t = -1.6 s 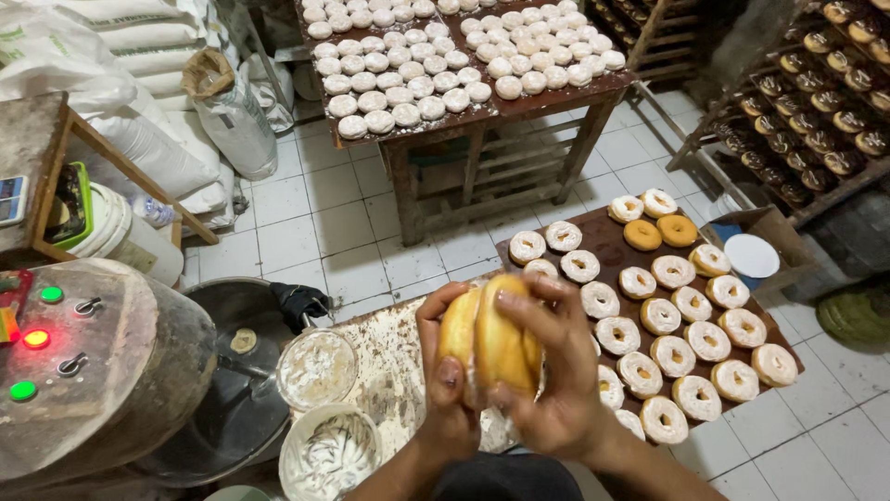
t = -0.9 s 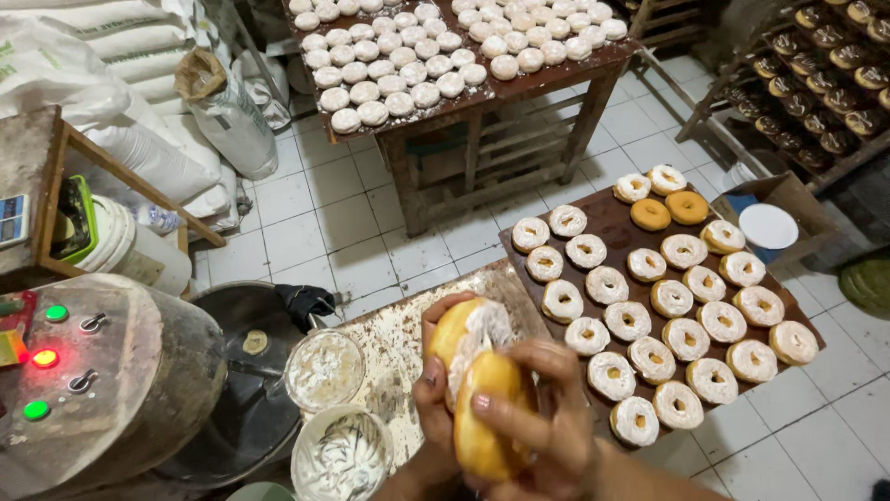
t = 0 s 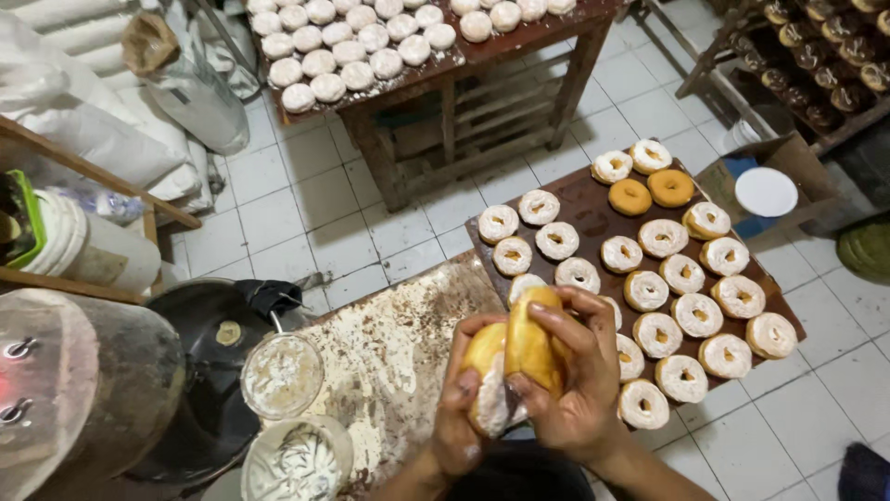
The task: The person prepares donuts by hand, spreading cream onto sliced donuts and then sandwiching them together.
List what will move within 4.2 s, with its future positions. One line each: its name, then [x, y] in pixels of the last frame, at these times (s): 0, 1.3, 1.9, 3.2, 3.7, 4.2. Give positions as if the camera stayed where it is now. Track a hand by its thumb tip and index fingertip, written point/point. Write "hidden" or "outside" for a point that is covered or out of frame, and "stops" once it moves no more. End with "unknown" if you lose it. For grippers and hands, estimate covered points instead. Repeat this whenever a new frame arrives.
cream-topped ring donut: [488, 373] outside outside outside outside outside
golden ring donut: [534, 342] outside outside outside outside outside
left hand: [476, 373]/[503, 320] outside outside outside/[492, 443] outside/[440, 498] outside/[457, 447]
right hand: [507, 387]/[536, 323] outside outside outside outside outside

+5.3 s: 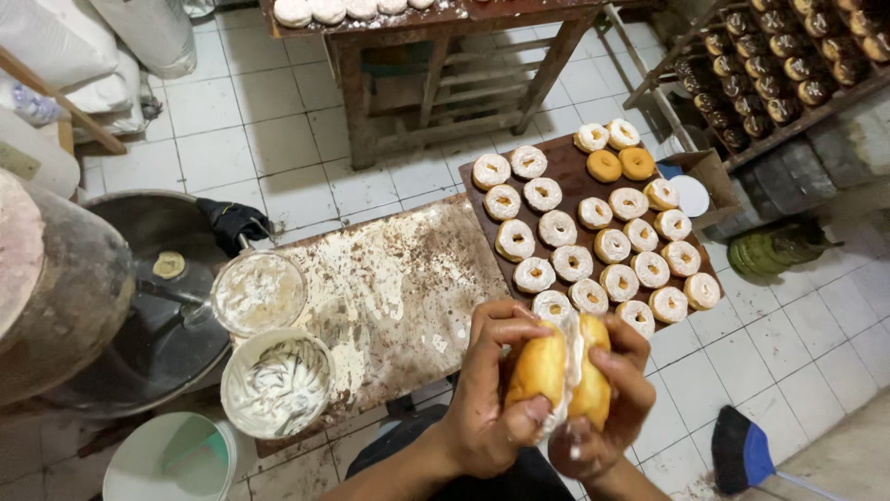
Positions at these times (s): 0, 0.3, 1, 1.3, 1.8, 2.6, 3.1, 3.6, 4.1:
cream-topped ring donut: [541, 373] [534, 378] [525, 363] [518, 366] [525, 370] [556, 292] [509, 258] [513, 238] [563, 167]
golden ring donut: [590, 370] [582, 377] [565, 397] [558, 392] [590, 367] [577, 310] [588, 249] [561, 197] [584, 201]
left hand: [541, 402]/[541, 330] [537, 409]/[533, 338] [534, 384]/[527, 320] [520, 391]/[519, 324] [525, 387]/[524, 324] [558, 325]/[545, 277] [471, 236]/[494, 247] [476, 203]/[487, 222] [556, 148]/[553, 172]
right hand: [573, 415]/[596, 356] [572, 420]/[592, 360] [553, 433]/[585, 372] [544, 435]/[575, 371] [594, 417]/[613, 343] [603, 304]/[574, 277] [623, 226]/[590, 226] [552, 168]/[551, 186] [620, 206]/[611, 189]

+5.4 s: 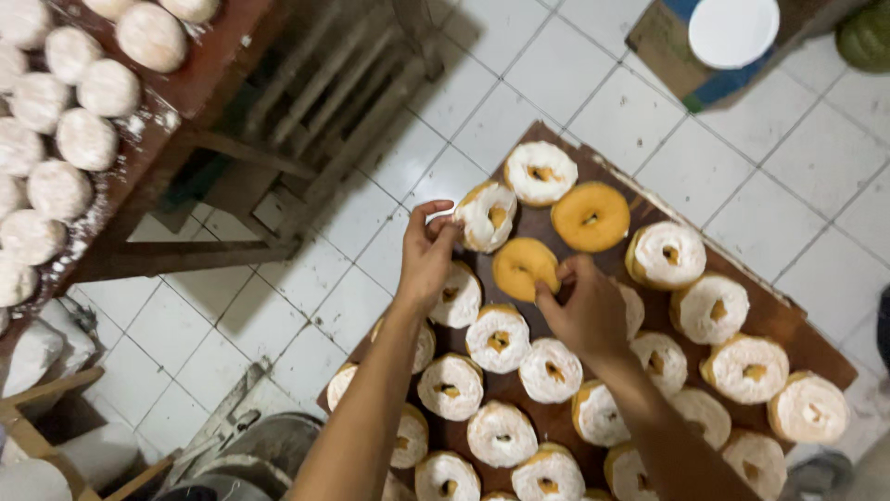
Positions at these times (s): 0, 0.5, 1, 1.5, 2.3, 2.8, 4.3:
cream-topped ring donut: [485, 216] outside outside hidden hidden hidden hidden
golden ring donut: [526, 269] [560, 402] outside outside outside outside outside
left hand: [456, 225]/[452, 206] [311, 425]/[385, 381] outside outside outside outside outside
right hand: [540, 285]/[564, 273] [573, 390]/[549, 360] outside unknown

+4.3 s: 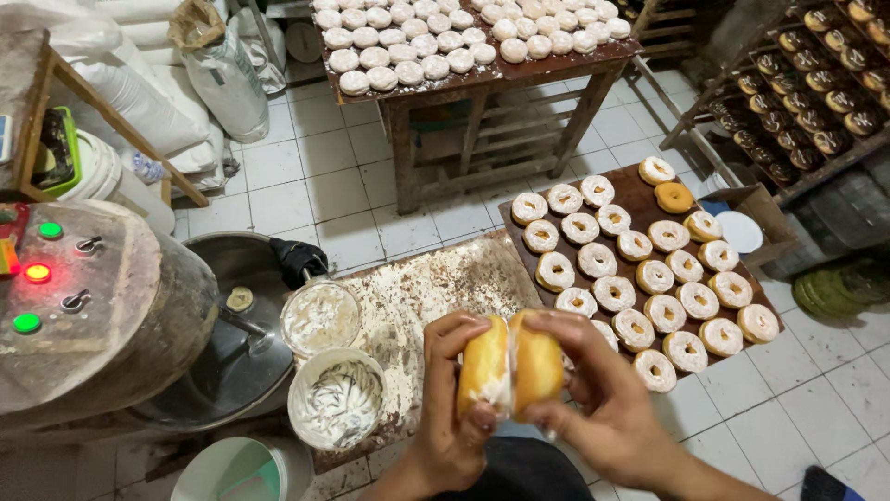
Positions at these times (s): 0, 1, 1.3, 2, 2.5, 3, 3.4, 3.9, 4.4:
cream-topped ring donut: [485, 369] [492, 382] [531, 401] [540, 404] [536, 418] [551, 429] [561, 433] [560, 425] [546, 432]
golden ring donut: [535, 366] [534, 405] [589, 361] [585, 387] [597, 397] [596, 399] [590, 392] [606, 412] [629, 426]
left hand: [478, 404]/[481, 326] [475, 402]/[498, 338] [522, 428]/[530, 358] [543, 443]/[533, 359] [546, 457]/[539, 374] [564, 479]/[554, 389] [571, 489]/[559, 389] [566, 464]/[558, 378] [564, 474]/[555, 390]
right hand: [527, 420]/[526, 333] [536, 451]/[539, 397] [580, 417]/[591, 334] [572, 443]/[579, 360] [588, 457]/[592, 369] [581, 455]/[587, 371] [576, 452]/[579, 373] [581, 465]/[604, 392] [638, 471]/[636, 390]

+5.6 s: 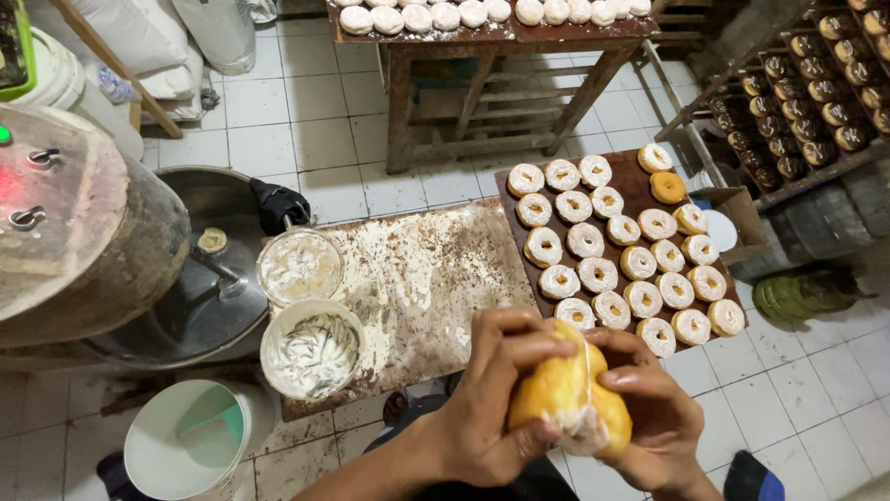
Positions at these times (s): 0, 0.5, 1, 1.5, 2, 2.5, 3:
cream-topped ring donut: [551, 383] [545, 415] [525, 364] [503, 371] [512, 388] [494, 347] [545, 274]
golden ring donut: [601, 408] [597, 405] [576, 415] [572, 393] [568, 364] [599, 360] [561, 299]
left hand: [560, 431]/[558, 347] [563, 475]/[556, 387] [530, 392]/[543, 327] [509, 391]/[508, 331] [528, 416]/[520, 346] [479, 355]/[505, 315] [535, 278]/[547, 253]
right hand: [586, 449]/[603, 383] [588, 448]/[596, 377] [567, 454]/[585, 395] [572, 439]/[588, 365] [568, 415]/[577, 346] [650, 371]/[608, 318] [558, 332]/[570, 282]

